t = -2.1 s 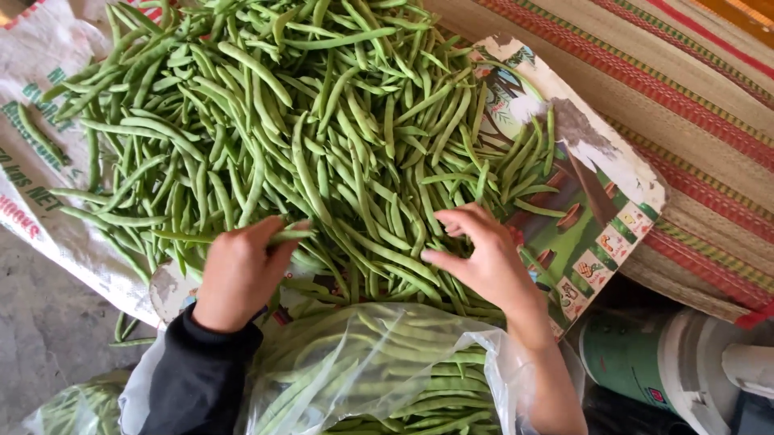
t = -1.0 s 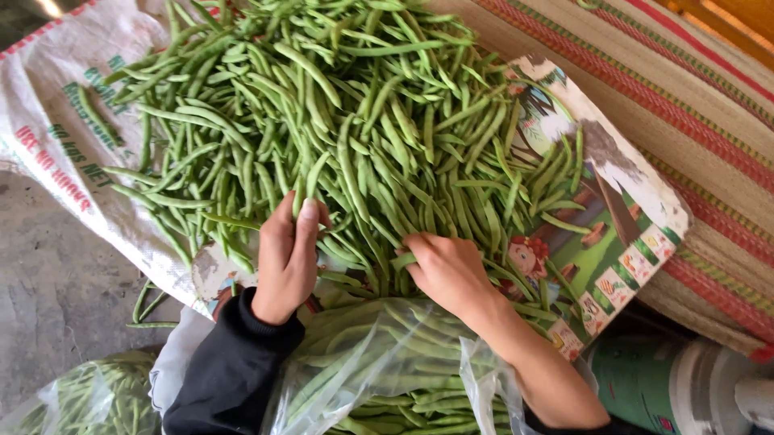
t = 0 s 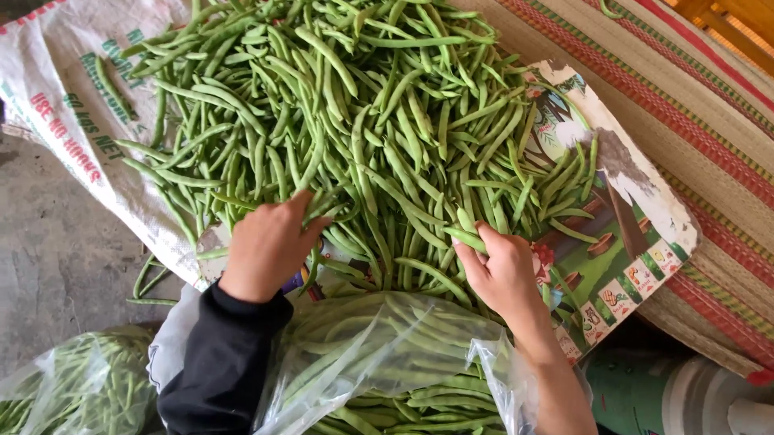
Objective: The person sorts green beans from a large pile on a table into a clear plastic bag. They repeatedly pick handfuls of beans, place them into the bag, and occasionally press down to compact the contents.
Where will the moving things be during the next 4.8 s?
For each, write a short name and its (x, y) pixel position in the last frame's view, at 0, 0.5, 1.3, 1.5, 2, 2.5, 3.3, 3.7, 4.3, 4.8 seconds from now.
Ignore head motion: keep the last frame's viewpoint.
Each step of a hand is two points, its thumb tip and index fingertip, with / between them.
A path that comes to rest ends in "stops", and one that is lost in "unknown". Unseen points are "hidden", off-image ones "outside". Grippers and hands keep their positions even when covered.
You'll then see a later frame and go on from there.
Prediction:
clear plastic bag of beans: (397, 375) (397, 375) (397, 375) (397, 375) (397, 375) (397, 375) (397, 375) (395, 414) (397, 434) outside
handful of green beans: (312, 213) (328, 214) (260, 185) (267, 182) (306, 197) (323, 208) (289, 211) (285, 410) outside outside
handful of green beans: (469, 234) (423, 225) (469, 217) (495, 218) (515, 232) (468, 262) (514, 235) (490, 257) outside (424, 354)
left hand: (326, 224)/(311, 213) (330, 231)/(318, 221) (296, 191)/(275, 160) (293, 177)/(292, 148) (336, 207)/(330, 206) (334, 221)/(321, 212) (327, 204)/(326, 214) outside/(281, 397) outside outside
right hand: (451, 242)/(464, 249) (415, 230)/(420, 214) (465, 225)/(462, 217) (484, 217)/(482, 201) (498, 228)/(492, 225) (443, 257)/(465, 278) (490, 221)/(489, 222) (479, 247)/(485, 245) outside (429, 361)/(396, 328)

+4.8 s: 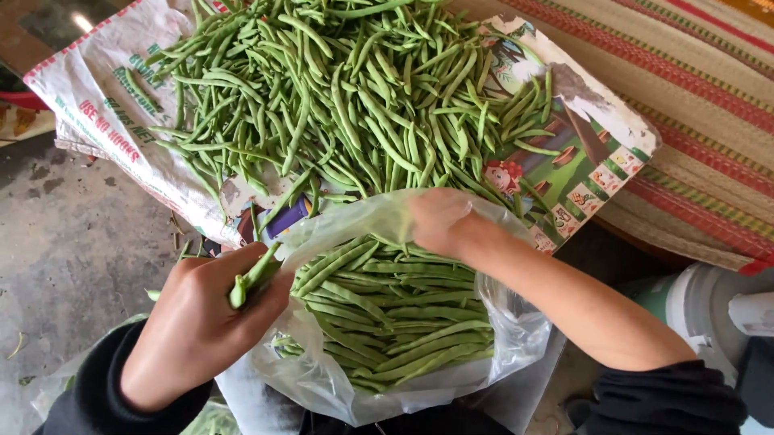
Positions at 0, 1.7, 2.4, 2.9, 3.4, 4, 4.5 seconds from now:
clear plastic bag of beans: (402, 304) (401, 306) (398, 296) (380, 295) (382, 306) (399, 269) (392, 228)
left hand: (294, 279)/(258, 300) (466, 322)/(439, 305) (332, 224)/(336, 231) (271, 255)/(283, 234) (276, 267)/(294, 227) (314, 226)/(332, 184) (309, 130)/(295, 117)
right hand: (404, 223)/(379, 211) (315, 364)/(308, 321) (367, 239)/(351, 225) (341, 223)/(365, 230) (334, 234)/(343, 247) (478, 207)/(462, 184) (471, 126)/(487, 108)

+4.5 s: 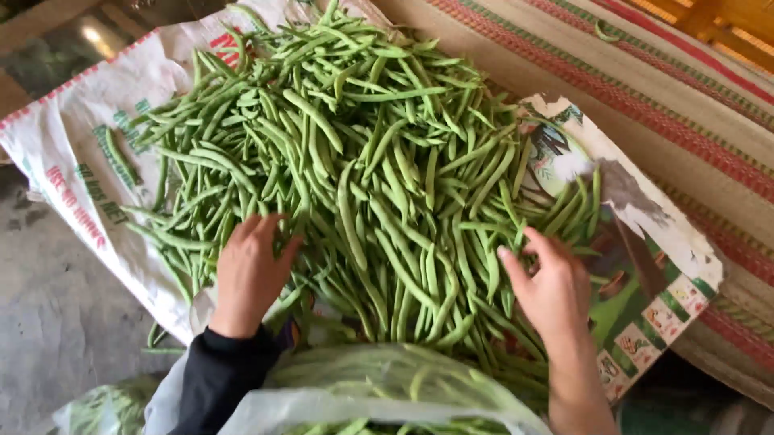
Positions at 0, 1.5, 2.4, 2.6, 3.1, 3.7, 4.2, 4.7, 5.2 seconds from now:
handful of green beans: hidden (314, 272) (243, 246) (250, 247) (261, 242) (266, 247) (252, 243) (326, 287) (323, 287)
handful of green beans: hidden (494, 300) (618, 284) (533, 262) (519, 290) (536, 271) (572, 270) (521, 281) (531, 298)
left hand: (303, 242)/(287, 223) (326, 289)/(327, 272) (265, 232)/(288, 258) (268, 238)/(270, 247) (280, 254)/(261, 243) (285, 263)/(261, 254) (282, 244)/(286, 271) (329, 307)/(327, 281) (324, 309)/(328, 281)
right hand: (505, 253)/(526, 232) (484, 313)/(483, 311) (595, 265)/(578, 270) (504, 265)/(518, 261) (498, 302)/(520, 314) (515, 285)/(510, 281) (532, 268)/(528, 263) (500, 276)/(498, 278) (519, 311)/(528, 302)

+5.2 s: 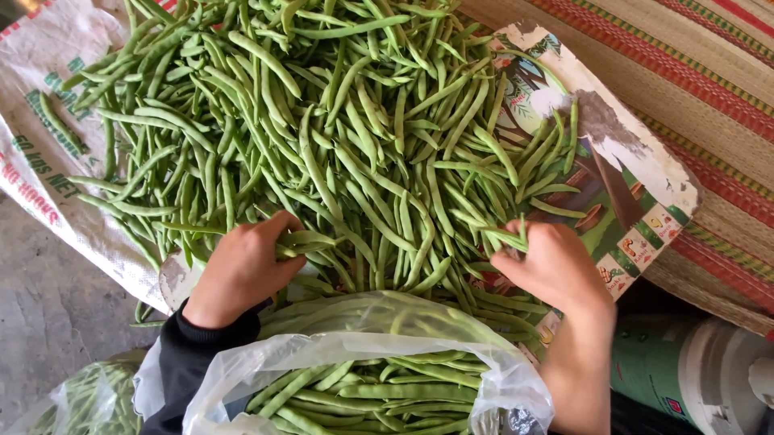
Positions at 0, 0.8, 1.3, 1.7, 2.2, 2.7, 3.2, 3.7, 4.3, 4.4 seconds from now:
handful of green beans: (296, 244) (259, 205) (283, 212) (276, 207) (267, 204) (160, 218) (260, 252) outside hidden hidden
handful of green beans: (508, 239) (510, 196) (487, 217) (485, 227) (472, 230) (507, 203) (592, 274) outside (414, 362) (417, 350)
left hand: (299, 266)/(301, 237) (285, 206)/(273, 203) (296, 226)/(289, 209) (286, 221)/(266, 218) (285, 211)/(268, 208) (174, 195)/(182, 176) (276, 253)/(277, 239) outside (344, 315)/(338, 307) (339, 321)/(332, 309)
right hand: (496, 252)/(506, 243) (491, 205)/(503, 227) (475, 226)/(498, 238) (468, 238)/(496, 253) (465, 251)/(487, 254) (489, 217)/(496, 230) (550, 263)/(552, 262) outside (399, 383)/(428, 350) (407, 368)/(431, 327)

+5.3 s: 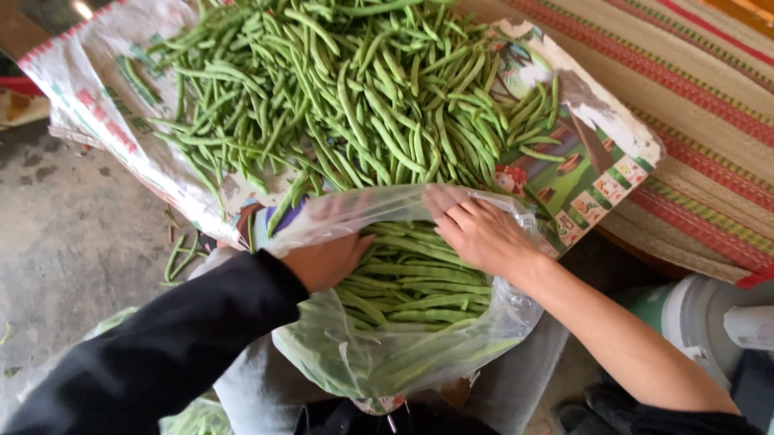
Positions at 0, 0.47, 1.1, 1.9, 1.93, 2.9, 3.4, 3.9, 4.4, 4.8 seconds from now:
handful of green beans: hidden hidden hidden hidden hidden hidden hidden hidden (271, 110) (286, 120)
left hand: (372, 238)/(373, 197) (373, 282)/(353, 207) (430, 314)/(431, 244) (462, 316)/(459, 241) (458, 317)/(457, 242) (380, 267)/(401, 222) (299, 127)/(290, 113) (284, 140)/(280, 125) (279, 118)/(278, 103) (302, 137)/(290, 124)
right hand: (429, 230)/(421, 201) (431, 285)/(432, 224) (497, 329)/(516, 287) (518, 314)/(521, 293) (520, 316)/(523, 291) (530, 154)/(525, 145) (486, 146)/(492, 140) (478, 169)/(486, 162) (473, 183)/(478, 174) (475, 179)/(481, 163)

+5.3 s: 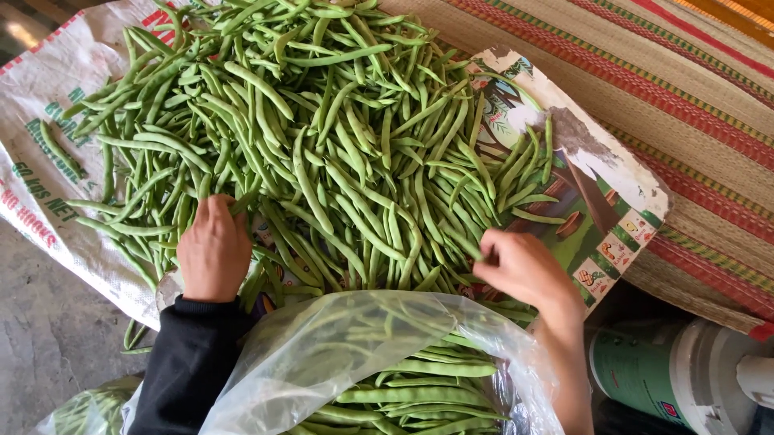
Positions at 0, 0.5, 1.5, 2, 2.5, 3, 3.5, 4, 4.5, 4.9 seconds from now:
handful of green beans: (236, 203) (214, 216) (275, 248) (292, 251) (308, 248) (272, 221) (318, 251) (271, 220) (226, 216) (220, 224)
handful of green beans: (469, 248) (468, 231) (450, 235) (457, 245) (508, 211) (516, 198) (472, 227) (469, 238) (508, 202) (527, 204)
left hand: (242, 218)/(231, 206) (231, 204)/(217, 232) (274, 266)/(280, 243) (292, 269)/(298, 244) (303, 257)/(311, 240) (286, 238)/(283, 221) (317, 273)/(314, 252) (285, 226)/(272, 232) (255, 209)/(253, 205) (250, 203)/(254, 227)
right hand: (476, 271)/(484, 267) (463, 257)/(473, 256) (439, 252)/(452, 251) (449, 262)/(473, 274) (483, 211)/(495, 242) (496, 201)/(486, 207) (464, 241)/(476, 244) (462, 251)/(477, 257) (495, 214)/(486, 218) (508, 208)/(503, 208)

